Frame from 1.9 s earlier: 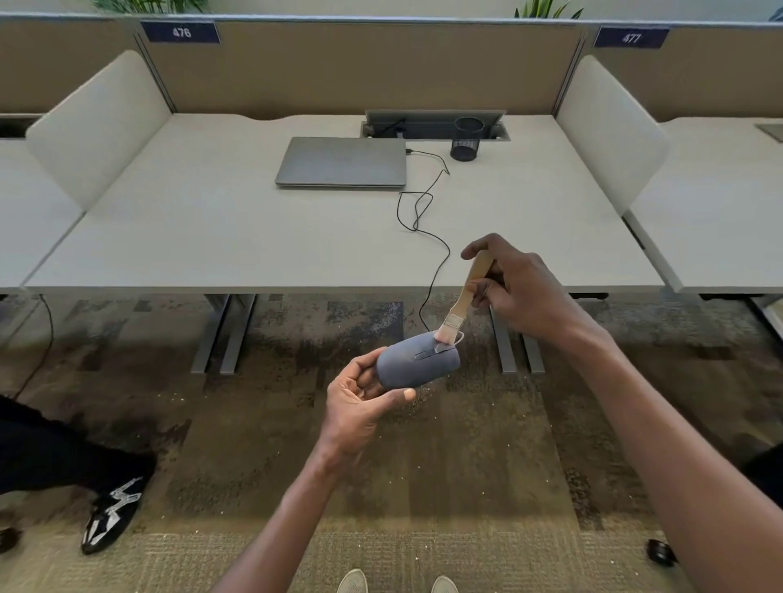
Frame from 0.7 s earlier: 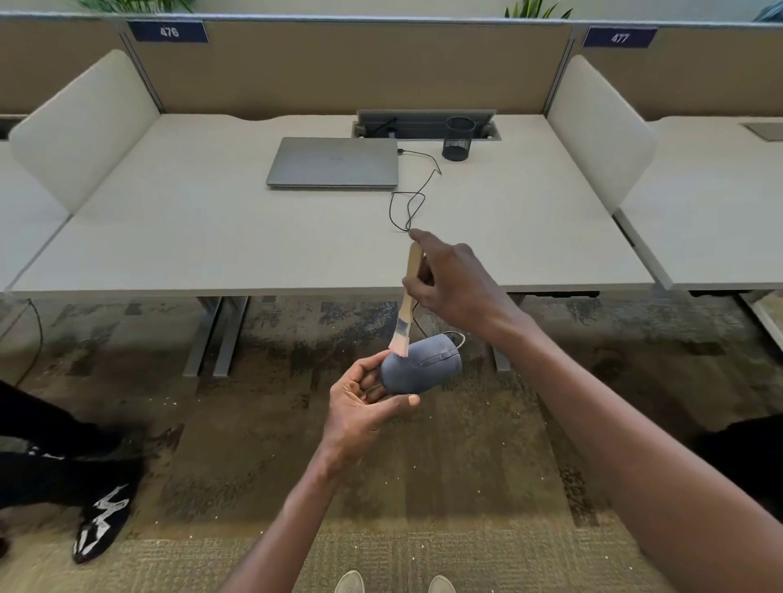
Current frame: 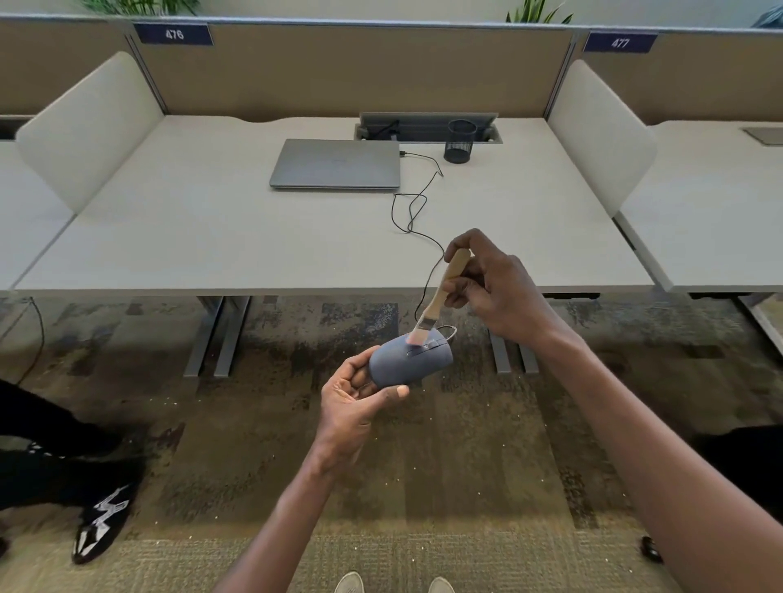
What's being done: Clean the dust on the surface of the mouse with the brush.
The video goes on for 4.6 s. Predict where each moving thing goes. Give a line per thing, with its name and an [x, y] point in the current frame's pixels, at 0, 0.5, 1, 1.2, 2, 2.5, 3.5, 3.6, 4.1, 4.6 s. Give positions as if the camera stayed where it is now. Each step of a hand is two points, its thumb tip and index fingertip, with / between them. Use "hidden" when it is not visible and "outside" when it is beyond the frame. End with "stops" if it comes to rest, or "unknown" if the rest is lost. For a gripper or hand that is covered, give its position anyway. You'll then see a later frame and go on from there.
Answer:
gray wired computer mouse: [410, 358] [409, 359] [409, 355] [411, 352] [405, 345] [404, 347] [397, 353] [399, 352] [393, 348] [406, 347]
small wooden-handled brush: [439, 297] [446, 296] [425, 303] [415, 313] [438, 295] [425, 284] [429, 273] [400, 296] [442, 329] [436, 312]
left hand: [407, 399]/[381, 354] [404, 396]/[380, 351] [407, 392]/[381, 351] [410, 387]/[381, 347] [403, 381]/[375, 343] [401, 385]/[376, 344] [396, 387]/[369, 348] [399, 386]/[370, 350] [392, 386]/[365, 347] [404, 387]/[376, 345]
right hand: [461, 281]/[451, 261] [477, 279]/[457, 260] [431, 289]/[435, 257] [415, 297]/[419, 266] [444, 279]/[449, 248] [433, 269]/[439, 238] [438, 252]/[452, 211] [408, 276]/[421, 236] [449, 320]/[464, 290] [440, 298]/[455, 265]

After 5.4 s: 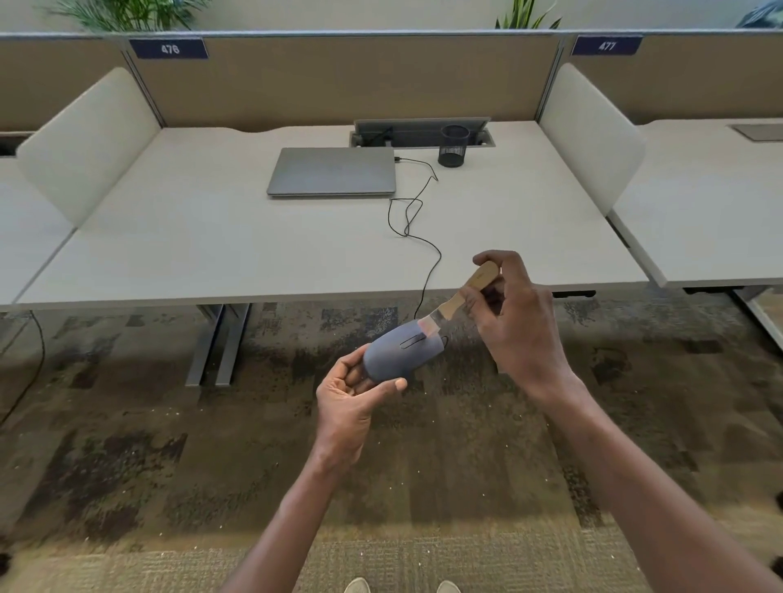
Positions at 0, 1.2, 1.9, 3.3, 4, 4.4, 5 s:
gray wired computer mouse: [404, 351] [399, 354] [401, 352] [358, 338] [335, 333] [324, 327] [341, 298]
small wooden-handled brush: [459, 300] [469, 308] [473, 296] [413, 277] [413, 282] [427, 307] [466, 295]
left hand: [405, 385]/[373, 348] [397, 392]/[367, 353] [402, 391]/[371, 352] [353, 377]/[332, 338] [320, 376]/[308, 334] [311, 369]/[297, 330] [336, 328]/[313, 302]
right hand: [464, 290]/[476, 261] [474, 297]/[486, 266] [480, 284]/[496, 249] [425, 258]/[442, 219] [426, 270]/[434, 241] [441, 290]/[448, 278] [482, 283]/[491, 273]

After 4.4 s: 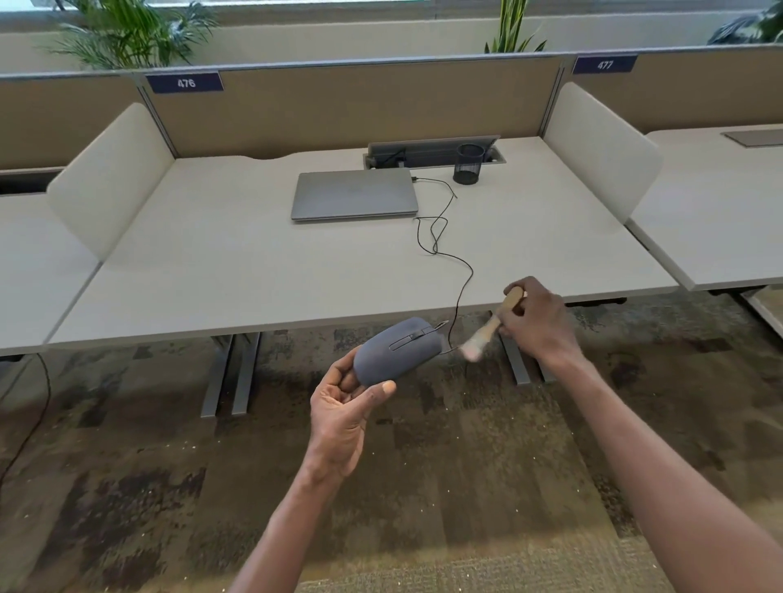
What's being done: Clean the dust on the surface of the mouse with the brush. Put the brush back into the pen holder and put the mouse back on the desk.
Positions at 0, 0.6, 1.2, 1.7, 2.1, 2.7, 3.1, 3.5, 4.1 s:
gray wired computer mouse: [398, 351] [414, 321] [487, 234] [490, 194] [460, 163] [466, 162] [467, 164] [467, 171] [473, 167]
small wooden-handled brush: [493, 324] [536, 312] [575, 231] [552, 177] [517, 147] [488, 121] [469, 154] [467, 159] [476, 147]
left hand: [393, 394]/[366, 355] [416, 352]/[381, 327] [503, 258]/[463, 242] [508, 208]/[472, 203] [473, 180]/[447, 170] [480, 174]/[454, 167] [483, 173]/[455, 171] [485, 183]/[459, 174] [487, 179]/[462, 172]
right hand: [502, 307]/[507, 294] [549, 298]/[556, 288] [587, 221]/[590, 210] [573, 165]/[566, 161] [532, 138]/[527, 136] [504, 106]/[499, 103] [480, 132]/[474, 133] [477, 140]/[472, 140] [492, 139]/[490, 148]

